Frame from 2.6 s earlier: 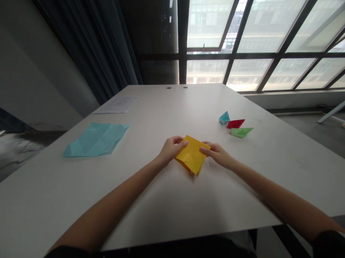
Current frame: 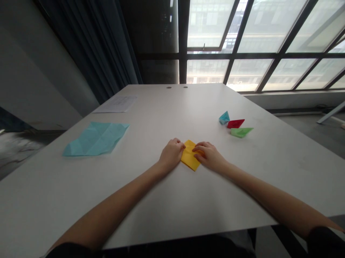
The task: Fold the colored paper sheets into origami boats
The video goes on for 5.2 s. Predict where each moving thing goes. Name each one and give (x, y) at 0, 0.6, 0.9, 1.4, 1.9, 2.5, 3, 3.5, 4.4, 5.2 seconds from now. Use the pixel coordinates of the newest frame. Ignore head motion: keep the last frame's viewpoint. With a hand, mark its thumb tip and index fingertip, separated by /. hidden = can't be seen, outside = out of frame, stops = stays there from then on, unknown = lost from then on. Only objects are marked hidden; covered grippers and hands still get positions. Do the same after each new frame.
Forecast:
left hand: (185, 148)/(187, 149) (197, 164)/(189, 143) (196, 166)/(186, 141) (188, 154)/(183, 141) (181, 149)/(183, 145) (179, 157)/(182, 158) (191, 161)/(192, 159) (192, 164)/(182, 154) (186, 153)/(184, 148) (185, 157)/(188, 156)
right hand: (197, 154)/(194, 151) (197, 159)/(194, 145) (199, 158)/(197, 145) (201, 153)/(200, 147) (204, 151)/(204, 152) (205, 158)/(199, 159) (199, 158)/(194, 157) (207, 156)/(205, 157) (204, 153)/(200, 153) (201, 156)/(194, 157)

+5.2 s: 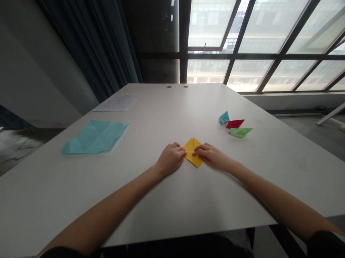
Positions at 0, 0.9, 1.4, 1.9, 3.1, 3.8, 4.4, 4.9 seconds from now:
yellow origami paper: (193, 152) (194, 152) (195, 152) (193, 145) (196, 149) (194, 151) (194, 151) (201, 155)
left hand: (184, 156)/(187, 155) (193, 167)/(190, 160) (196, 172)/(189, 159) (186, 154)/(188, 153) (183, 150)/(185, 143) (194, 163)/(196, 160) (192, 166)/(196, 157) (197, 174)/(199, 161)
right hand: (200, 155)/(193, 156) (205, 148)/(201, 144) (203, 149)/(203, 142) (204, 143)/(203, 137) (204, 150)/(202, 148) (204, 154)/(197, 153) (206, 154)/(206, 153) (202, 146)/(201, 140)

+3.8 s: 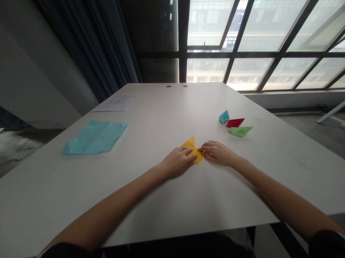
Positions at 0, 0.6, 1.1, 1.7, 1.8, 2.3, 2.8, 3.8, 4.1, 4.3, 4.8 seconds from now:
yellow origami paper: (194, 150) (194, 150) (201, 155) (200, 154) (199, 156) (198, 158) (200, 158) (193, 150) stops
left hand: (194, 163)/(197, 159) (193, 166)/(196, 156) (197, 173)/(199, 160) (197, 173)/(200, 160) (197, 172)/(198, 159) (195, 163)/(195, 156) (194, 163)/(195, 158) (191, 158)/(191, 149) stops
right hand: (204, 154)/(198, 153) (206, 153)/(207, 153) (202, 145)/(201, 139) (202, 148)/(200, 136) (202, 151)/(196, 140) (201, 164)/(197, 159) (205, 167)/(199, 160) (199, 156)/(193, 155) (200, 156)/(193, 155) (199, 156)/(193, 154) (200, 152)/(196, 142)

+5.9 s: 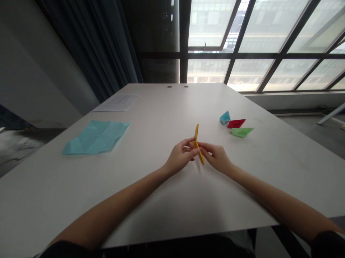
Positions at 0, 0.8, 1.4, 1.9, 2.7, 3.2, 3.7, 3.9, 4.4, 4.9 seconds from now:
yellow origami paper: (198, 145) (196, 149) (197, 152) (195, 150) (194, 146) (191, 150) (192, 152) (190, 151) (192, 150) (197, 150)
left hand: (198, 150)/(196, 139) (196, 147)/(190, 142) (194, 155)/(192, 142) (197, 152)/(194, 141) (187, 149)/(192, 141) (193, 151)/(193, 144) (195, 150)/(195, 145) (189, 145)/(190, 139) (190, 147)/(193, 140) (188, 151)/(195, 143)
right hand: (200, 149)/(195, 144) (199, 152)/(195, 146) (200, 153)/(195, 146) (201, 151)/(194, 144) (203, 148)/(200, 137) (201, 146)/(200, 140) (202, 143)/(198, 144) (210, 136)/(206, 137) (196, 154)/(193, 144) (203, 149)/(199, 143)

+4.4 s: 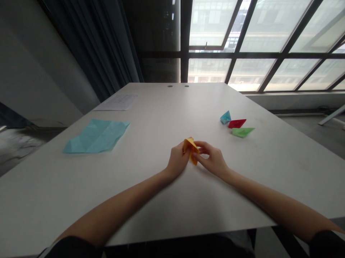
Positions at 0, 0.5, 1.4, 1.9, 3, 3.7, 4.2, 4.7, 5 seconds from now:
yellow origami paper: (192, 150) (197, 150) (195, 150) (195, 156) (192, 143) (185, 146) (186, 146) (194, 145) (192, 147)
left hand: (190, 147)/(193, 139) (188, 150)/(196, 143) (199, 157)/(190, 136) (194, 156)/(195, 140) unknown
right hand: (196, 154)/(193, 143) (203, 149)/(199, 142) (205, 144)/(201, 136) (204, 146)/(201, 143) (204, 143)/(203, 140) (201, 150)/(198, 145) (200, 149)/(198, 146) (204, 144)/(203, 141) (205, 142)/(204, 138)

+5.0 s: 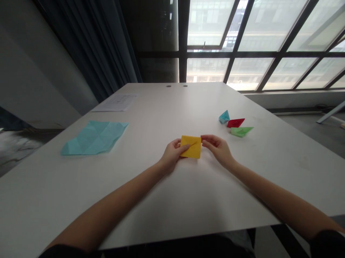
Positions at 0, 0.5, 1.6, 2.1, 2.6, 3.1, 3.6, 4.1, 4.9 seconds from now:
yellow origami paper: (191, 147) (193, 145) (193, 151) (194, 153) (194, 153) (194, 154) (195, 154) (192, 148) (192, 153)
left hand: (190, 145)/(188, 141) (190, 144)/(189, 144) (189, 154)/(189, 144) (190, 159)/(191, 157) (186, 149)/(191, 146) (191, 156)/(196, 155) (185, 158)/(194, 154) (186, 151)/(189, 151) (184, 150)/(187, 151)
right hand: (204, 142)/(202, 138) (199, 148)/(201, 138) (203, 153)/(197, 147) (203, 158)/(197, 154) (201, 148)/(197, 145) (196, 150)/(195, 148) (203, 150)/(202, 145) (202, 155)/(196, 150) (200, 152)/(197, 150)

